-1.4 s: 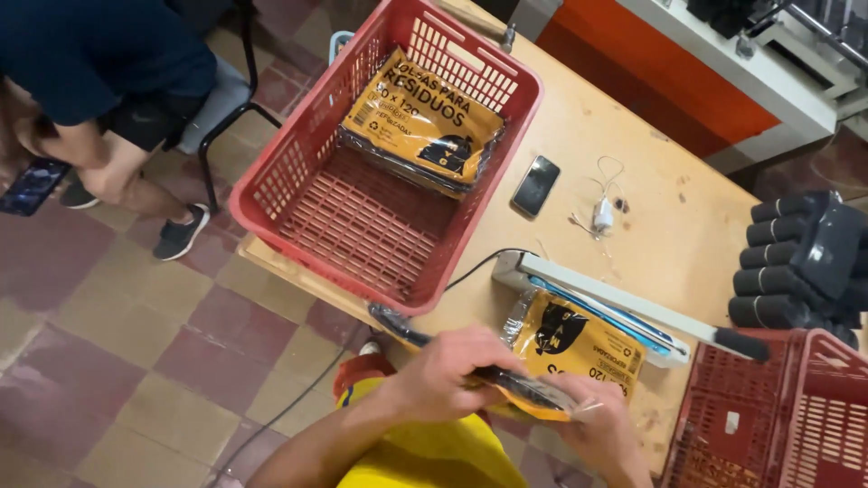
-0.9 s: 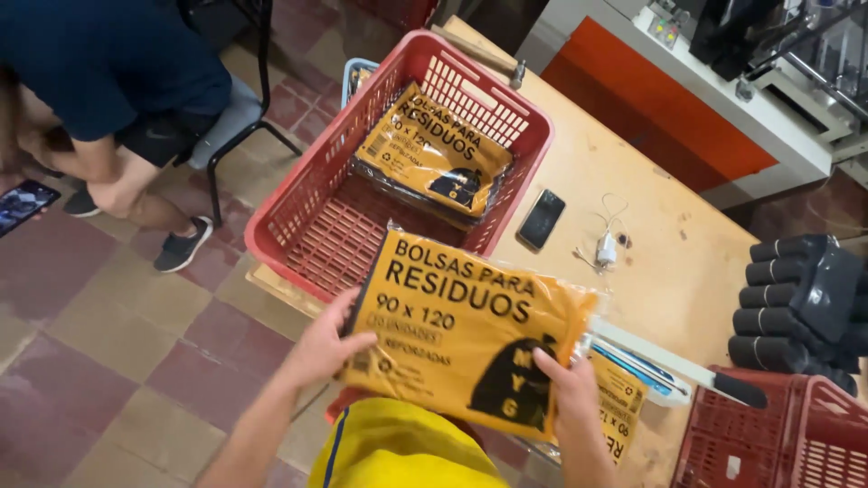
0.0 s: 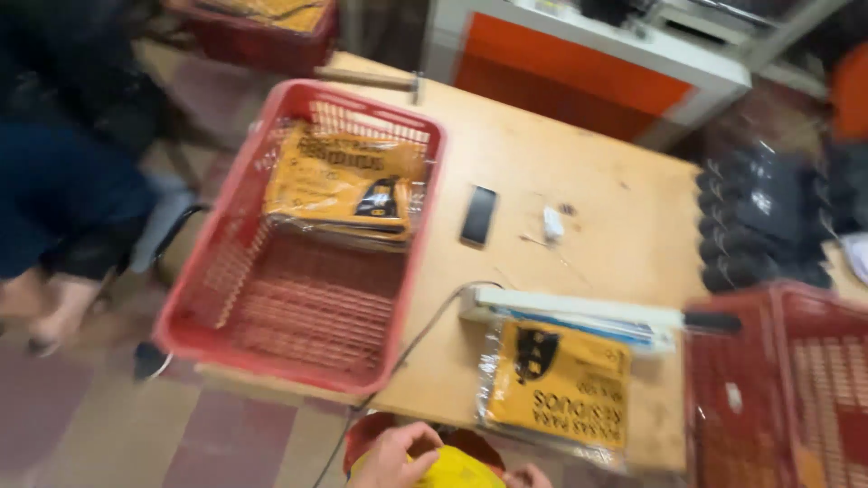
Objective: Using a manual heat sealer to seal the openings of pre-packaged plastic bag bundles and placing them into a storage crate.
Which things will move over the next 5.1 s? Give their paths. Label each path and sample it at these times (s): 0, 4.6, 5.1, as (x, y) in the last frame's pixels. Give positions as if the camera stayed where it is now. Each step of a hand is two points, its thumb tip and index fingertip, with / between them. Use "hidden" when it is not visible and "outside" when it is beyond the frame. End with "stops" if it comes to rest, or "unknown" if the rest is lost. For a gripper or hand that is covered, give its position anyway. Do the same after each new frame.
left hand: (435, 454)/(436, 450) (549, 332)/(540, 329) (538, 315)/(535, 335)

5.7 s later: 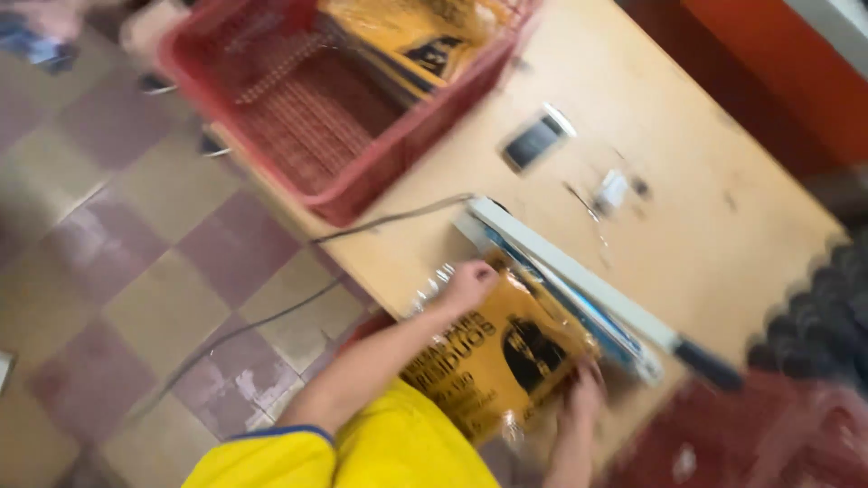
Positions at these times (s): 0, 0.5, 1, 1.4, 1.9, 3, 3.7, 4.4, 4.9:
yellow pack of garbage bags: (495, 355) (490, 343) (494, 345) (499, 342) (503, 343) (499, 348) (499, 351) (507, 378) (425, 376)
white heat sealer with black-handled lever: (576, 289) (576, 289) (576, 289) (576, 289) (587, 280) (535, 282) (541, 277) (568, 279) (568, 279)
left hand: (500, 275)/(499, 274) (498, 257)/(497, 258) (505, 257)/(503, 262) (508, 253)/(505, 258) (507, 254)/(504, 258) (495, 285)/(487, 275) (505, 292)/(495, 275) (499, 346)/(496, 328) (455, 406)/(460, 405)
right hand: (577, 346)/(578, 351) (585, 315)/(588, 322) (596, 322)/(598, 328) (594, 321)/(596, 331) (712, 346)/(712, 352) (639, 340)/(631, 341) (649, 335)/(643, 339) (670, 383)/(681, 382) (482, 409)/(472, 372)

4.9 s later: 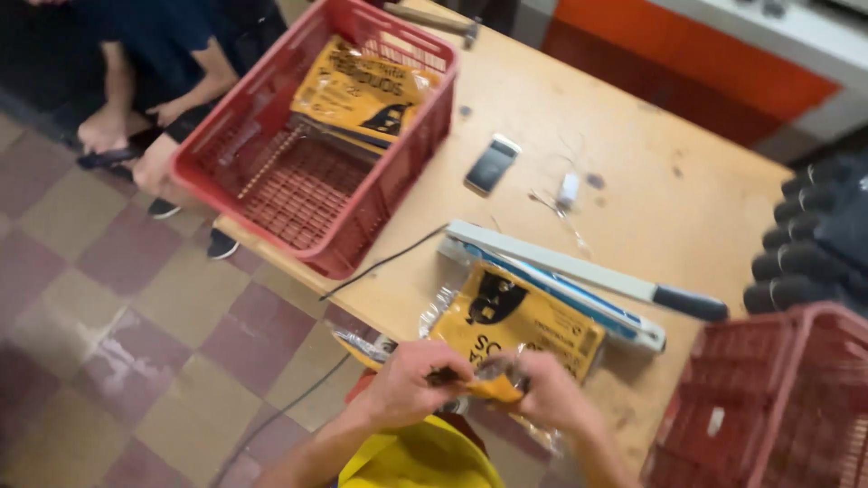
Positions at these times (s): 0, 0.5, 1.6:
yellow pack of garbage bags: (441, 373) (449, 265) (352, 82)
left hand: (469, 386)/(472, 381) (271, 204)/(269, 168) (327, 119)/(350, 90)
right hand: (502, 397)/(483, 364) (513, 285)/(540, 255) (469, 248)/(472, 249)

